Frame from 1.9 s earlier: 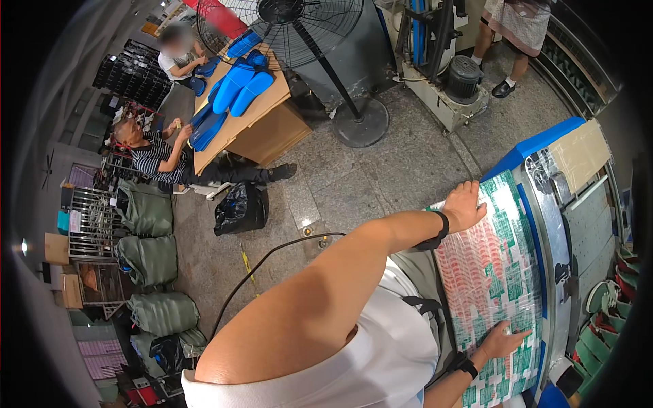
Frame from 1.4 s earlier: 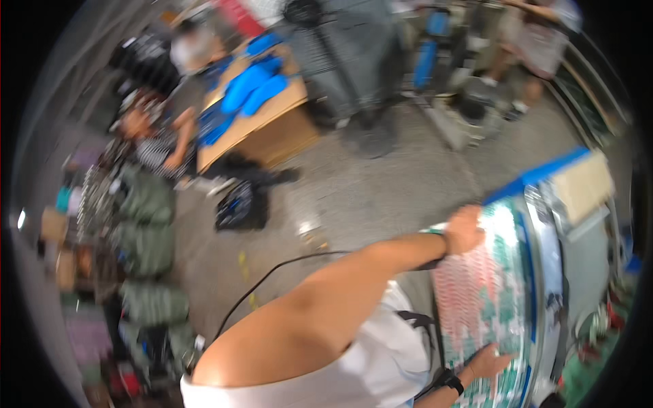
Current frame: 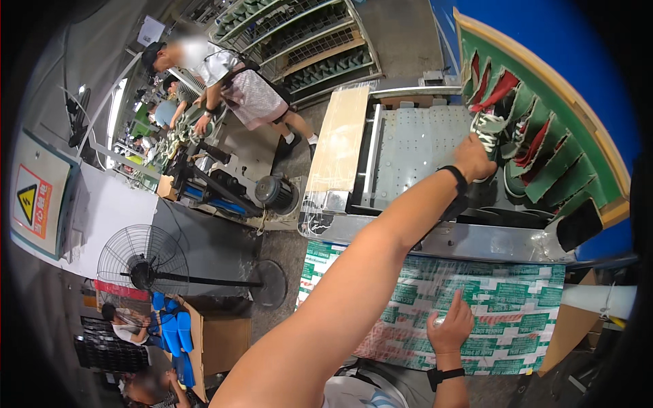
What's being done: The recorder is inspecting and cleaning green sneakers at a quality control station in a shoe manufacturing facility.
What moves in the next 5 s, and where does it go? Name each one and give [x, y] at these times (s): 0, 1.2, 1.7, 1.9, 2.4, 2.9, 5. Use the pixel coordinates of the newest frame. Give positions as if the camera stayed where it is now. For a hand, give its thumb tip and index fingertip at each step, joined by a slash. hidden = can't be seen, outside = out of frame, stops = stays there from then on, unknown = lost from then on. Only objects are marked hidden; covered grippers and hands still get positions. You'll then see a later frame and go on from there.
green sneaker with white laces: [487, 141] [352, 307] [347, 316] [350, 315] [357, 310] [362, 309] [365, 316]
small white-handled tool: [439, 320] [457, 311] [446, 333] [447, 333] [443, 336] [441, 335] [363, 360]
left hand: [491, 164]/[472, 140] [365, 334]/[345, 304] [354, 320]/[347, 297] [358, 316]/[352, 295] [372, 334]/[347, 296] [380, 328]/[350, 297] [381, 281]/[365, 253]
right hand: [439, 315]/[459, 291] [450, 308]/[463, 290] [439, 329]/[457, 309] [440, 332]/[461, 312] [440, 330]/[455, 314] [437, 331]/[451, 314] [355, 350]/[365, 318]

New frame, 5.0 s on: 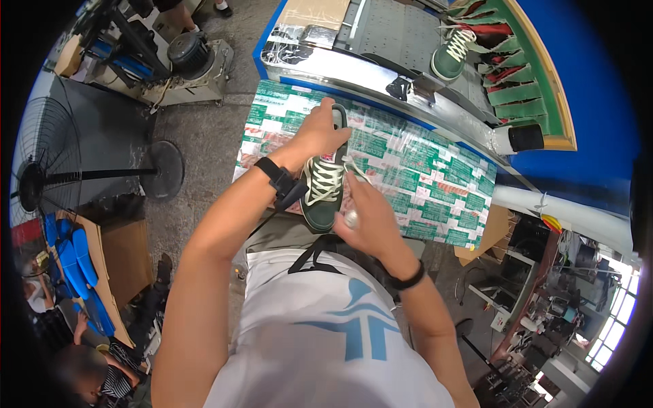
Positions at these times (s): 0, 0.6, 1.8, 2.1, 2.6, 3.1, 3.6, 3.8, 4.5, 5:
green sneaker with white laces: [326, 171] [323, 171] [332, 174] [309, 165] [281, 151] outside hidden hidden hidden hidden
small white-handled tool: [351, 216] [340, 219] [317, 211] [312, 210] [390, 178] [388, 180] [388, 177] [390, 174] [393, 173] [424, 186]
left hand: [349, 131]/[327, 102] [349, 132]/[331, 103] [346, 130]/[320, 106] [318, 155]/[281, 131] [285, 140]/[278, 129] [321, 1]/outside [325, 33]/[329, 5] [318, 53]/[313, 32] [237, 151]/[249, 156] [248, 131]/[243, 150]
right hand: [335, 206]/[354, 162] [331, 217]/[335, 172] [339, 200]/[351, 172] [301, 217]/[313, 188] [389, 174]/[401, 157] [389, 176]/[395, 161] [388, 175]/[395, 159] [388, 173]/[394, 158] [388, 174]/[400, 155] [419, 184]/[430, 167]

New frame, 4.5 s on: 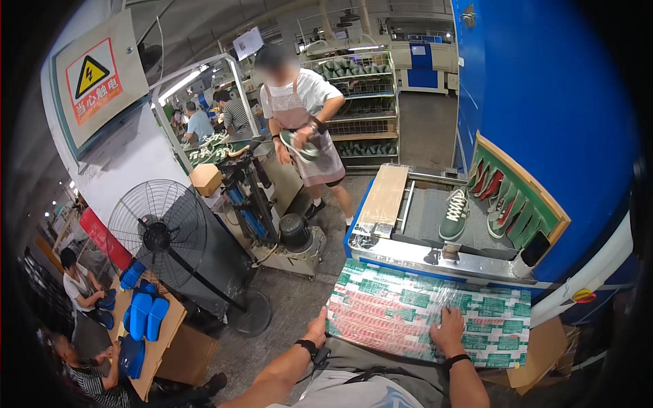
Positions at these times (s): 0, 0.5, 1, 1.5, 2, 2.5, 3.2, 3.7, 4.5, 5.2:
green sneaker with white laces: [455, 213] [455, 213] [455, 213] [455, 213] [455, 213] [455, 213] [454, 214] [453, 207] [386, 321] [383, 324]
small white-handled tool: [440, 323] [467, 329] [468, 351] [466, 345] hidden hidden [457, 340] [456, 342] [431, 350] [408, 357]
left hand: [324, 307]/[331, 314] [335, 292]/[328, 308] [328, 306]/[321, 318] [329, 302]/[323, 313] [339, 312]/[325, 303] [310, 336]/[311, 338] [452, 225]/[443, 218] [453, 210]/[451, 209] [389, 320]/[379, 310] [387, 307]/[385, 311]
right hand: [436, 325]/[444, 308] [463, 328]/[470, 313] [467, 347]/[471, 335] [466, 342]/[469, 330] [459, 332]/[470, 317] [463, 332]/[475, 319] [457, 337]/[463, 328] [457, 339]/[462, 330] [456, 338]/[471, 321] [400, 360]/[406, 350]

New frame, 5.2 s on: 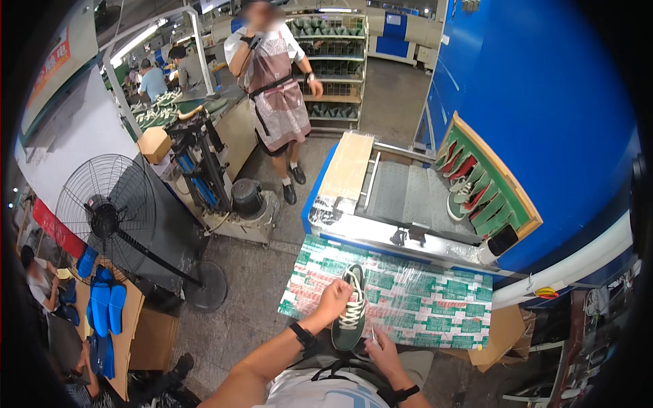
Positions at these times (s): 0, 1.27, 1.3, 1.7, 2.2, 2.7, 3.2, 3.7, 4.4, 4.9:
green sneaker with white laces: [350, 308] [351, 308] [351, 307] [351, 310] [349, 310] [349, 309] [349, 311] [345, 306] [352, 173] [344, 172]
green sneaker with white laces: [460, 199] [460, 199] [460, 199] [460, 199] [460, 199] [460, 199] [460, 199] [460, 199] [460, 199] [428, 193]
small white-handled tool: [374, 338] [335, 348] [344, 347] [364, 343] [351, 339] [356, 342] [371, 333] [408, 299] [403, 303] [399, 306]
left hand: [352, 288]/[349, 292] [356, 287]/[360, 261] [357, 286]/[360, 260] [366, 282]/[350, 262] [364, 281]/[349, 263] [364, 280]/[349, 264] [364, 284]/[351, 265] [351, 308]/[343, 294] [342, 174]/[348, 154] [432, 201]/[419, 187]
right hand: [367, 342]/[372, 330] [321, 350]/[328, 326] [326, 352]/[333, 327] [357, 344]/[367, 315] [342, 339]/[352, 312] [345, 342]/[358, 322] [359, 337]/[376, 309] [404, 299]/[415, 291] [400, 301]/[408, 295] [397, 302]/[404, 297]

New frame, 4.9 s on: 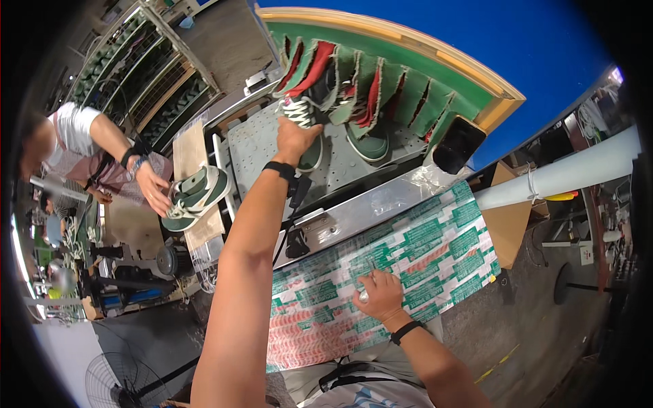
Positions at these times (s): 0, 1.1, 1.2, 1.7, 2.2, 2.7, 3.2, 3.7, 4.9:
green sneaker with white laces: [304, 131] [308, 331] [308, 331] [312, 317] [319, 321] [320, 320] [319, 322] [315, 317] [313, 323]
small white-handled tool: [364, 294] [374, 309] [350, 351] [306, 368] [335, 352] [349, 366] [372, 385] [324, 366] [352, 381]
left hand: [321, 129]/[294, 123] [295, 334]/[286, 321] [284, 325]/[272, 312] [305, 302]/[289, 269] [311, 294]/[282, 268] [314, 294]/[288, 268] [310, 294]/[285, 271] stops
right hand: [360, 290]/[364, 280] [359, 318]/[368, 284] [340, 357]/[336, 325] [298, 377]/[288, 351] [327, 357]/[319, 328] [343, 371]/[334, 346] [364, 388]/[354, 360] [314, 377]/[306, 349] [342, 380]/[332, 355]

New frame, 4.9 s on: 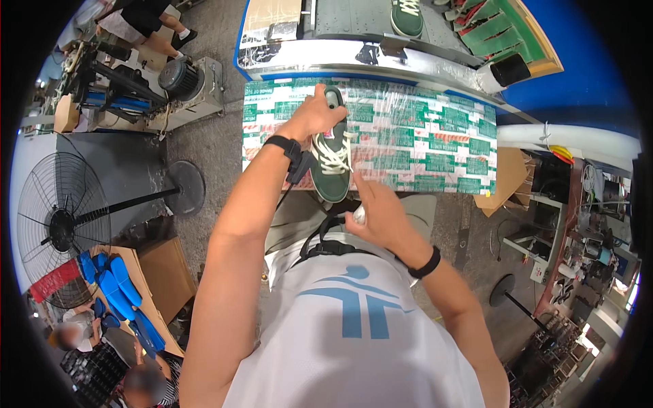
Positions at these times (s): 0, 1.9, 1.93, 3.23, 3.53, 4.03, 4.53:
green sneaker with white laces: [331, 146] outside outside outside outside hidden hidden
green sneaker with white laces: [407, 12] outside outside [338, 159] [322, 156] [305, 164] [303, 164]
small white-handled tool: [359, 213] [386, 138] [384, 138] [388, 180] [351, 186] [358, 167] [337, 178]
left hand: [344, 112]/[318, 90] [388, 13]/[380, 5] [392, 13]/[382, 6] [327, 138]/[325, 134] [288, 128]/[287, 125] [330, 133]/[326, 130] [334, 127]/[326, 89]
right hand: [346, 212]/[353, 171] [386, 134]/[394, 123] [384, 134]/[392, 123] [374, 180]/[394, 157] [338, 193]/[349, 152] [341, 174]/[357, 125] [327, 178]/[332, 142]

